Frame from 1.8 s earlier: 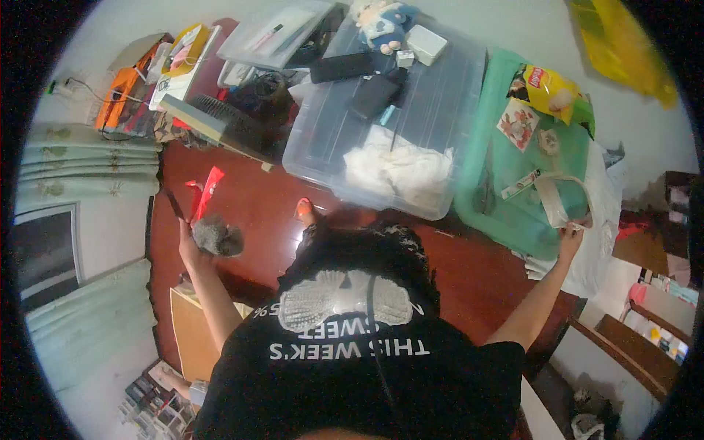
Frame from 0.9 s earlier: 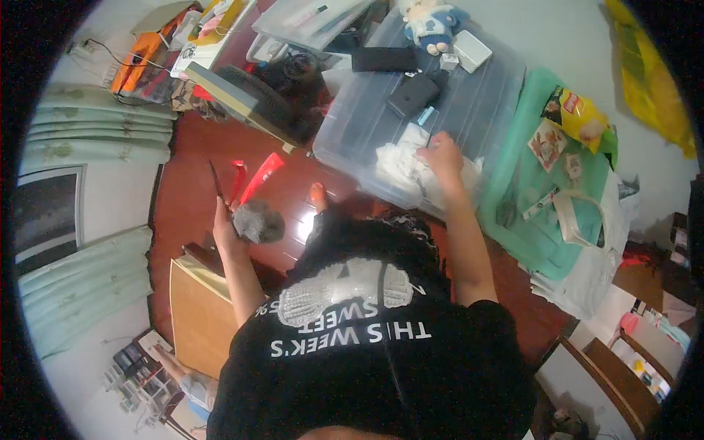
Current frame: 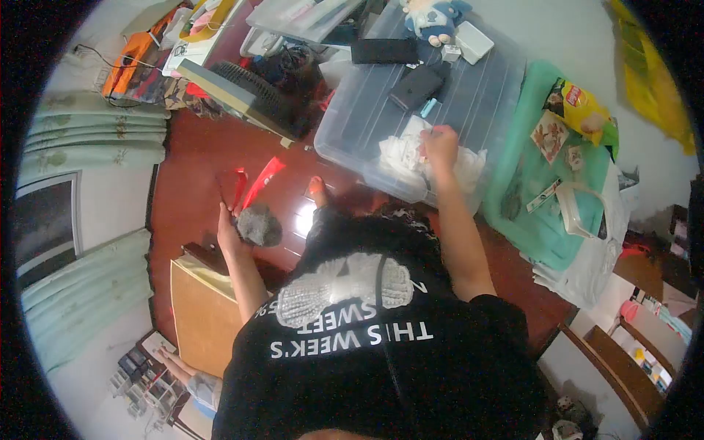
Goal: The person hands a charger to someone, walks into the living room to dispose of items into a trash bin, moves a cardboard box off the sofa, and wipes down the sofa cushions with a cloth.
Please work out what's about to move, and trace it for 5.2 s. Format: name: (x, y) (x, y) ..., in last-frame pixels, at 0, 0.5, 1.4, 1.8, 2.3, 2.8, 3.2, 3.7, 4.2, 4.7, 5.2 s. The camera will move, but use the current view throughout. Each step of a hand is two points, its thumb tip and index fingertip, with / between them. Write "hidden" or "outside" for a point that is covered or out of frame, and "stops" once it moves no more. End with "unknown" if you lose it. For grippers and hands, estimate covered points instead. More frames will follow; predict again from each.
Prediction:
grey cleaning cloth: (259, 225) (255, 227) (262, 219) (260, 225) (264, 221) (281, 200) (267, 227) (267, 214) (288, 170) (279, 202) (275, 223)
bunch of red wrappers and a dark card: (243, 188) (238, 190) (246, 179) (245, 186) (250, 182) (280, 157) (253, 187) (256, 173) (287, 126) (273, 162) (260, 183)
thin metal tool: (427, 143) (425, 146) (426, 179) hidden hidden hidden hidden hidden hidden hidden hidden
small light-blue tube: (428, 108) (428, 108) (428, 108) (428, 108) (467, 121) hidden hidden hidden hidden hidden hidden
white rectangular box: (474, 43) (474, 43) (474, 43) (474, 43) (474, 43) (474, 43) (471, 39) (508, 73) (558, 161) stops
small white charger: (451, 53) (451, 53) (451, 53) (451, 53) (451, 53) (451, 53) (451, 53) (451, 53) (451, 53) (451, 53) (467, 56)
left hand: (221, 205)/(230, 209) (217, 209)/(227, 211) (224, 197)/(233, 202) (221, 204)/(232, 207) (226, 198)/(236, 203) (246, 169)/(256, 177) (223, 206)/(234, 209) (226, 192)/(237, 196) (252, 136)/(264, 142) (241, 176)/(251, 182) (233, 204)/(244, 206)
right hand: (424, 132)/(432, 131) (416, 163)/(425, 161) (422, 147)/(423, 151) (446, 117)/(450, 117) (460, 126)/(473, 120) (534, 157)/(553, 147) (473, 57)/(494, 36) (516, 83)/(522, 69) (556, 166)/(581, 159) (504, 92)/(523, 80) (474, 61)/(467, 59)

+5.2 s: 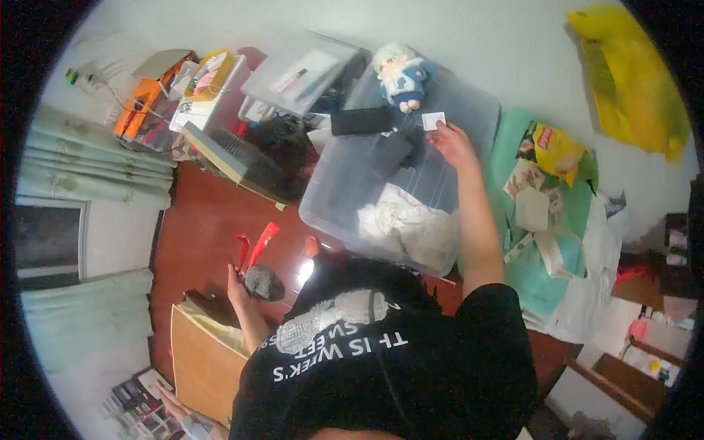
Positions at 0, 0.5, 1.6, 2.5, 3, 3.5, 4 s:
grey cleaning cloth: (264, 284) (263, 261) (249, 332) (253, 400) (265, 400) stops
bunch of red wrappers and a dark card: (251, 249) (257, 223) (230, 308) (232, 387) (242, 388) stops
small white charger: (433, 121) (439, 175) (266, 293) (244, 377) (241, 387) stops
left hand: (228, 265)/(237, 268) (230, 235)/(239, 240) (217, 323)/(226, 324) (229, 399)/(234, 398) (241, 402)/(246, 400) stops
right hand: (440, 125)/(434, 124) (441, 187)/(445, 169) (281, 309)/(268, 289) (250, 376)/(238, 377) (248, 385)/(235, 386) stops

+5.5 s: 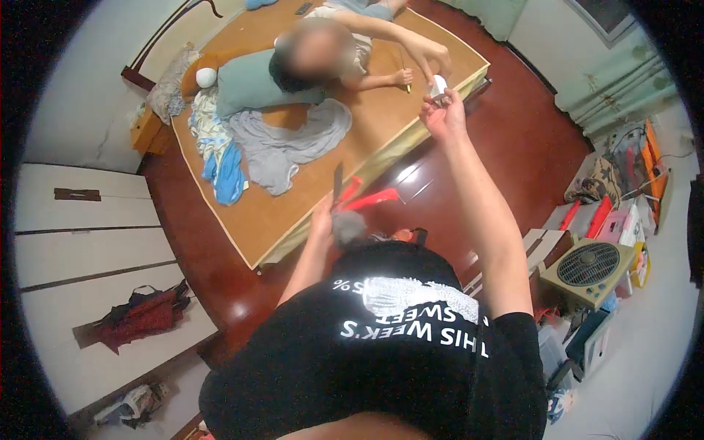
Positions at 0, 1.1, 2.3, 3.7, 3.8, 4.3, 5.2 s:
grey cleaning cloth: (349, 228) (507, 266) (535, 318) (523, 308) (521, 307) hidden hidden
bunch of red wrappers and a dark card: (355, 195) (529, 266) (548, 321) (544, 300) (543, 298) (536, 299) (548, 326)
dark power bank with cord: (537, 387) (537, 387) (488, 436) outside stops
blue and white plush doll: (560, 402) (560, 402) (560, 402) (560, 402) (560, 402) (555, 431) outside
left hand: (329, 195)/(339, 196) (534, 245)/(529, 252) (560, 308)/(553, 311) (550, 286)/(544, 293) (549, 284)/(544, 291) (548, 283)/(538, 289) (557, 314)/(551, 318)
right hand: (447, 89)/(433, 91) (528, 395)/(524, 392) (494, 434)/(497, 438) (543, 411)/(534, 416) (548, 408)/(537, 413) (547, 429)/(544, 427) outside

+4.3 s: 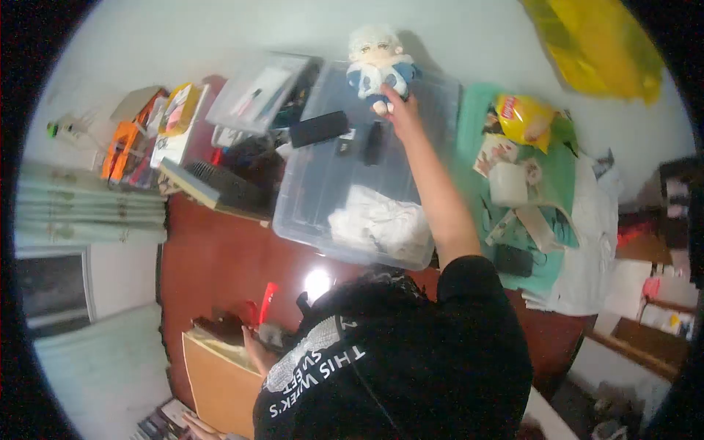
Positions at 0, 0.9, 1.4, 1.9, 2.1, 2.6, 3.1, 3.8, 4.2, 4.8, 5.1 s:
grey cleaning cloth: hidden hidden hidden (270, 302) (278, 280) (344, 197) (376, 102) (374, 87) (395, 95) (381, 139) (370, 194)
bunch of red wrappers and a dark card: (262, 307) (267, 278) (264, 304) (242, 277) (237, 255) (246, 243) (251, 242) (256, 246) (255, 250) (268, 257) (273, 251)
blue and white plush doll: (381, 69) (561, 168) (556, 167) stops
left hand: (242, 327)/(253, 328) (248, 291)/(256, 293) (250, 320)/(259, 318) (235, 303)/(244, 295) (238, 279)/(246, 271) (237, 261)/(247, 257) (246, 259)/(254, 265) (249, 262)/(258, 266) (247, 266)/(256, 271) (257, 270)/(266, 275) (260, 265)/(269, 270)
right hand: (387, 89)/(392, 86) (536, 152)/(542, 153) (364, 130)/(367, 118) (285, 307)/(266, 288) (286, 292)/(272, 272) (351, 187)/(339, 183) (375, 114)/(378, 102) (369, 100)/(370, 95) (392, 100)/(395, 96) (382, 149)/(385, 143) (373, 204)/(376, 200)

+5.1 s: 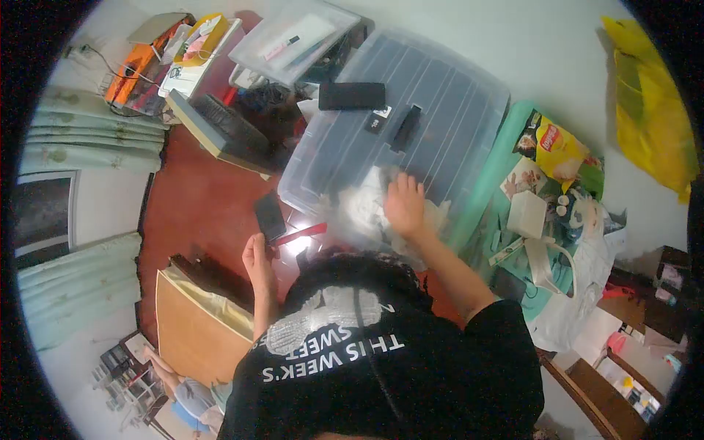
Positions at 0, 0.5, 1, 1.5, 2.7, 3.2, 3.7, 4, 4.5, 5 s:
grey cleaning cloth: (392, 181) (348, 211) (373, 49) (443, 52) (408, 248) (286, 192) (331, 194) (396, 149) (453, 73) (399, 47)
bunch of red wrappers and a dark card: (276, 222) (277, 223) (279, 228) (281, 227) (245, 232) (205, 254) (215, 221) (252, 164) (316, 112) (320, 109)
left hand: (259, 235)/(268, 243) (261, 236)/(269, 247) (266, 242)/(268, 257) (270, 242)/(270, 257) (232, 242)/(230, 255) (195, 262)/(195, 275) (212, 233)/(203, 211) (242, 170)/(247, 151) (309, 99)/(312, 105) (325, 94)/(328, 98)
right hand: (393, 193)/(396, 189) (353, 214)/(355, 208) (372, 56)/(369, 52) (444, 61)/(438, 54) (399, 251)/(404, 243) (290, 196)/(291, 185) (333, 193)/(343, 174) (395, 148)/(405, 133) (452, 69)/(456, 59) (399, 41)/(396, 33)

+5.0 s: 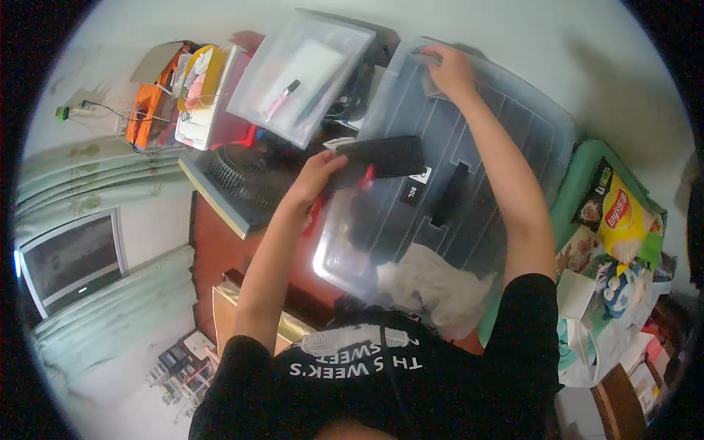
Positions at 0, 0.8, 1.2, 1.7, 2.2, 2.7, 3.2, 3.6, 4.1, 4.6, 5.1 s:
grey cleaning cloth: (433, 73) (339, 241) (382, 285) (451, 329) (439, 321) (531, 140) (517, 161) (452, 303) (390, 315) (458, 362) (527, 380)
bunch of red wrappers and a dark card: (343, 181) (273, 335) (268, 347) (326, 263) (294, 276) (275, 292) (284, 297) (298, 313) (298, 344) (319, 344) (481, 391)
long black case: (380, 157) (271, 299) (273, 320) (352, 238) (376, 200) stops
left hand: (345, 163)/(351, 161) (263, 316)/(278, 299) (265, 335)/(275, 325) (327, 248)/(333, 242) (288, 268)/(301, 262) (267, 280)/(273, 274) (275, 285)/(282, 280) (291, 302)/(298, 298) (291, 336)/(295, 333) (318, 337)/(324, 335) (485, 391)/(487, 383)
right hand: (433, 64)/(427, 51) (346, 253)/(337, 245) (362, 296)/(360, 292) (446, 335)/(445, 328) (453, 321)/(452, 311) (535, 121)/(541, 109) (510, 178)/(508, 159) (443, 317)/(443, 304) (379, 323)/(377, 314) (456, 363)/(462, 357) (523, 384)/(526, 379)

